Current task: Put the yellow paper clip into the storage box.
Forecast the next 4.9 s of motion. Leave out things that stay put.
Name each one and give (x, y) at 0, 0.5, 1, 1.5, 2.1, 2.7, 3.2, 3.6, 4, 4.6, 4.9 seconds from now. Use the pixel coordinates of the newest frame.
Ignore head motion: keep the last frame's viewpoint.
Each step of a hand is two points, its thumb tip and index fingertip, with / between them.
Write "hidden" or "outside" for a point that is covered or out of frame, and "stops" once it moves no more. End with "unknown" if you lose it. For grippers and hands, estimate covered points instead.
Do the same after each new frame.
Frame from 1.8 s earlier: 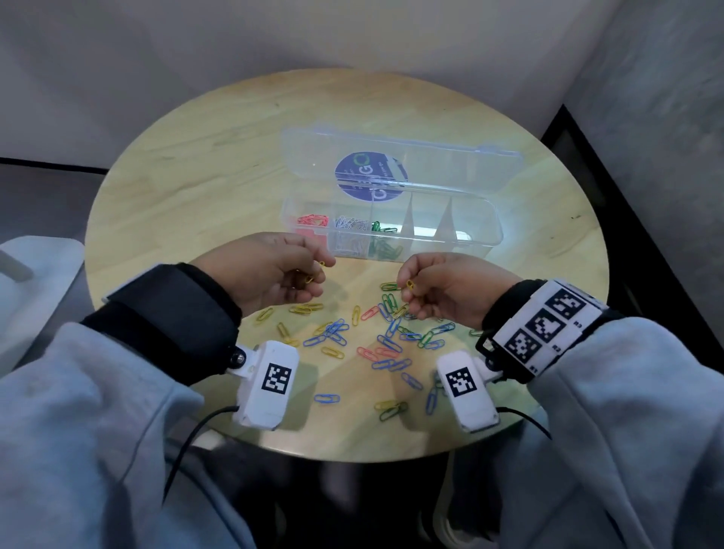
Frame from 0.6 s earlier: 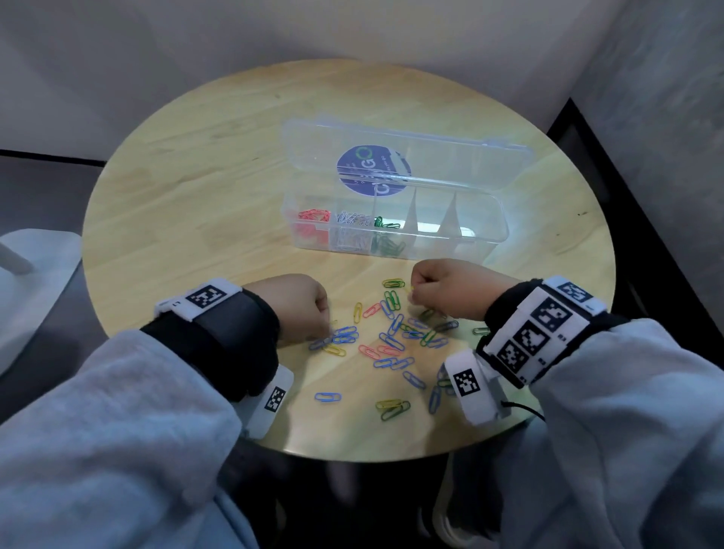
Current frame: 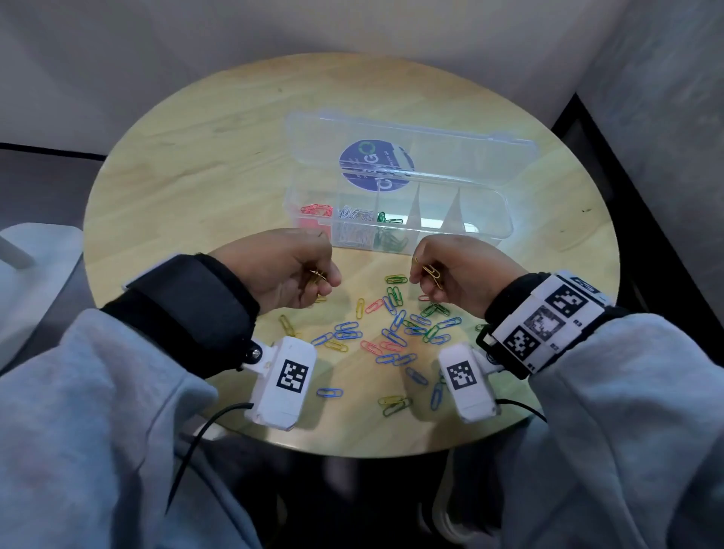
bunch of yellow paper clips: (432, 274) hidden hidden hidden (442, 259) hidden hidden hidden hidden (488, 289) (484, 285)
left hand: (329, 267)/(322, 256) (339, 344)/(346, 338) (332, 347)/(333, 343) (345, 317)/(336, 310) (330, 250)/(347, 243) (376, 302)/(371, 290) (355, 312)/(350, 294) (353, 318)/(344, 310) (390, 293)/(379, 288) (400, 277)/(389, 263) (398, 279)/(390, 265)
right hand: (421, 262)/(417, 267) (392, 375)/(389, 368) (375, 400)/(373, 388) (387, 378)/(385, 380) (431, 241)/(418, 239) (396, 286)/(390, 275) (397, 303)/(416, 296) (411, 300)/(409, 304) (434, 270)/(441, 273) (461, 274)/(463, 276) (458, 278)/(468, 280)

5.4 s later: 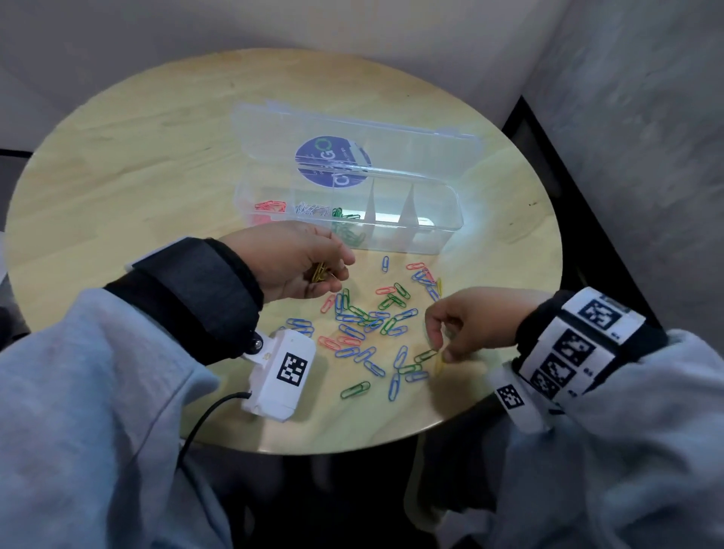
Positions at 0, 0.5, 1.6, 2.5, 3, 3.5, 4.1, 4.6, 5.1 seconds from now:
bunch of yellow paper clips: (443, 293) (448, 310) (448, 284) hidden hidden hidden (334, 275) (331, 288) hidden
left hand: (338, 266)/(352, 262) (347, 269)/(361, 268) (288, 266)/(288, 269) (223, 323)/(214, 317) (249, 326)/(225, 319) (244, 318)/(241, 304) (248, 306)/(237, 307) (243, 265)/(239, 247) (245, 308)/(247, 305)
right hand: (444, 358)/(434, 347) (442, 334)/(442, 332) (430, 276)/(433, 276) (269, 285)/(283, 283) (247, 306)/(267, 297) (281, 309)/(293, 302) (313, 270)/(299, 262) (299, 282)/(305, 278) (288, 297)/(308, 289)

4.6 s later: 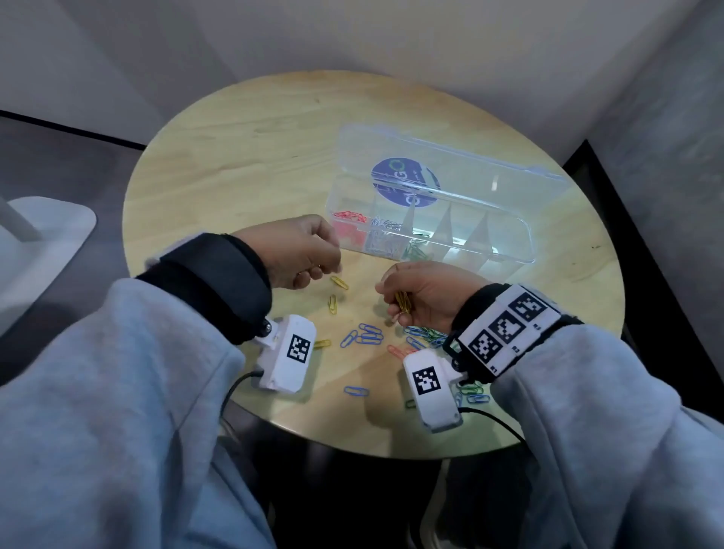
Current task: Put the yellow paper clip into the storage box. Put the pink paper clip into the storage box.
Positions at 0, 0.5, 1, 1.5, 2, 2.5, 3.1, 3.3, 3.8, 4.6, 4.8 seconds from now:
bunch of yellow paper clips: hidden hidden (280, 243) (316, 250) (350, 257) (383, 263) (444, 247) (464, 242) stops
bunch of yellow paper clips: (403, 300) hidden hidden hidden (472, 276) (500, 255) (462, 242) stops
left hand: (332, 268)/(336, 250) (322, 307)/(327, 305) (294, 235)/(296, 234) (347, 258)/(345, 260) (331, 289)/(336, 283) (386, 276)/(382, 268) (487, 216)/(486, 214) (488, 213)/(511, 202) (433, 260)/(455, 259) (401, 322)/(388, 314) (401, 319)/(403, 320)
right hand: (378, 291)/(389, 287) (368, 303)/(391, 298) (325, 347)/(321, 335) (365, 336)/(365, 331) (460, 270)/(458, 254) (503, 237)/(500, 233) (523, 224)/(497, 212) (532, 235)/(526, 237) (518, 293)/(495, 277) (504, 312)/(498, 309) (501, 321)/(513, 320)

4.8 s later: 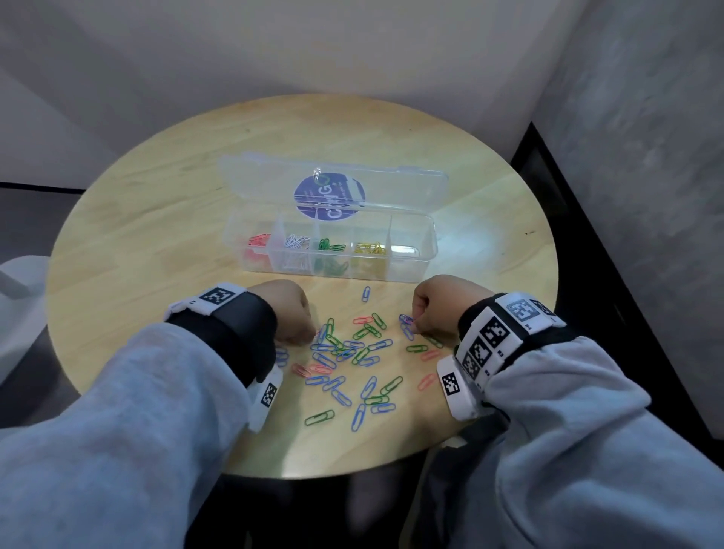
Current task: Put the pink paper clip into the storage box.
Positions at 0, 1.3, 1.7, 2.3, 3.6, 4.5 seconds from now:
bunch of pink paper clips: hidden (344, 308) hidden hidden hidden (323, 365)
left hand: (303, 336)/(305, 337) (360, 303)/(364, 308) (369, 315)/(367, 308) (365, 313)/(364, 313) (290, 370)/(298, 359) (336, 368)/(330, 350)
right hand: (414, 324)/(422, 322) (440, 324)/(438, 325) (451, 300)/(434, 306) (427, 325)/(429, 325) (429, 378)/(435, 346) (411, 375)/(410, 360)

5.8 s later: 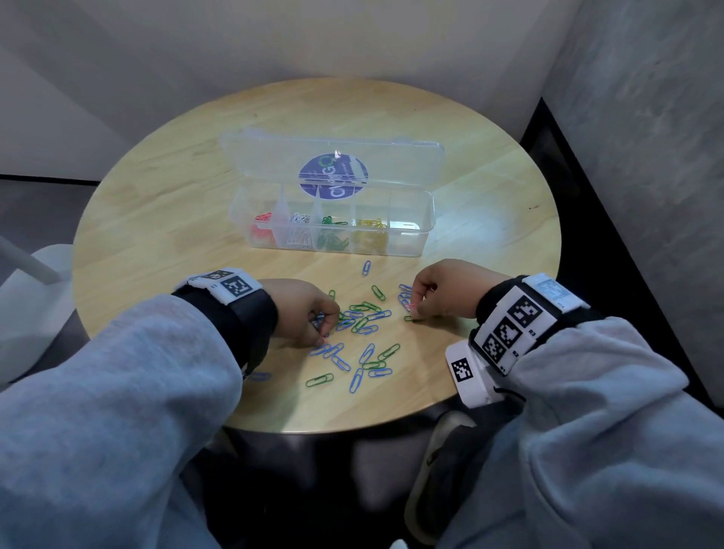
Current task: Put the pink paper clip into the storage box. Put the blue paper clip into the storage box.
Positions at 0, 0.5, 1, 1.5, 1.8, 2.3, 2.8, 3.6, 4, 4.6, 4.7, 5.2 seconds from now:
bunch of pink paper clips: (320, 340) (333, 254) (307, 235) (206, 220) (218, 212) (260, 217) stops
bunch of pink paper clips: (415, 303) (405, 291) (408, 266) (339, 235) (287, 198) (260, 217) stops
bunch of blue paper clips: hidden hidden hidden (280, 323) (280, 323) (280, 323) (280, 323) hidden hidden (274, 304) (268, 290) (226, 253)
bunch of blue paper clips: hidden hidden hidden hidden hidden hidden hidden hidden hidden (311, 315) (312, 301) (327, 279)
left hand: (323, 341)/(319, 334) (343, 258)/(330, 250) (319, 216)/(314, 217) (199, 198)/(201, 194) (201, 226)/(213, 181) (241, 206)/(256, 172) (269, 302)/(271, 290) (277, 319)/(283, 310) (273, 324)/(275, 317) (270, 311)/(261, 306) (269, 300)/(260, 292) (245, 240)/(244, 240)
right hand: (408, 314)/(415, 308) (402, 289)/(408, 284) (394, 245)/(385, 254) (334, 232)/(304, 216) (287, 208)/(255, 186) (282, 199)/(258, 179) (329, 310)/(325, 302) (312, 326)/(324, 293) (312, 322)/(323, 295) (322, 312)/(319, 312) (322, 305)/(321, 303) (332, 287)/(312, 275)

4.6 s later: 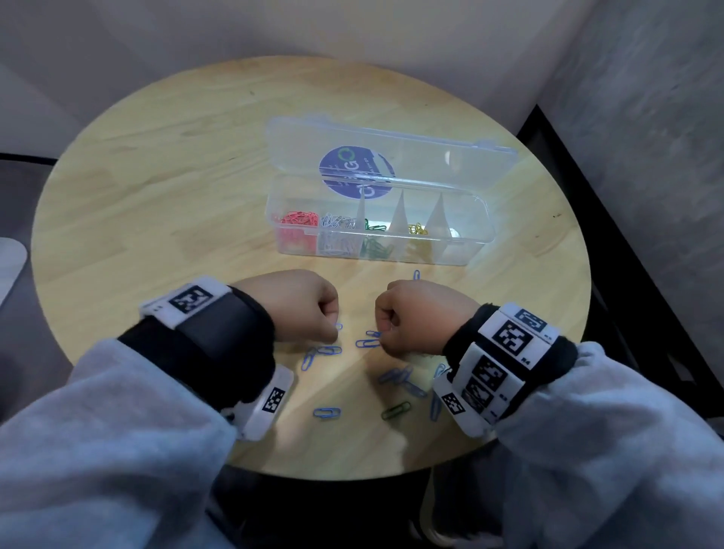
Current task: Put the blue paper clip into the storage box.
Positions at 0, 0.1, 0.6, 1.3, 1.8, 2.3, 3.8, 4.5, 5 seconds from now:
bunch of blue paper clips: (337, 326) (337, 311) (295, 270) hidden hidden (318, 315) (349, 341) (324, 349) hidden
bunch of blue paper clips: (373, 335) (376, 320) (399, 296) hidden hidden (440, 300) hidden (469, 328) (487, 312)
left hand: (331, 334)/(325, 330) (335, 322)/(330, 315) (317, 254)/(317, 253) (314, 355)/(335, 337) (323, 358)/(320, 349) (333, 312)/(330, 293) (351, 333)/(351, 331) (330, 330)/(367, 336) (375, 389)/(352, 382)
right hand: (384, 331)/(384, 332) (386, 324)/(389, 323) (401, 305)/(385, 293) (378, 344)/(373, 339) (387, 347)/(384, 344) (433, 297)/(422, 293) (404, 376)/(402, 372) (449, 328)/(473, 328) (477, 299)/(494, 302)

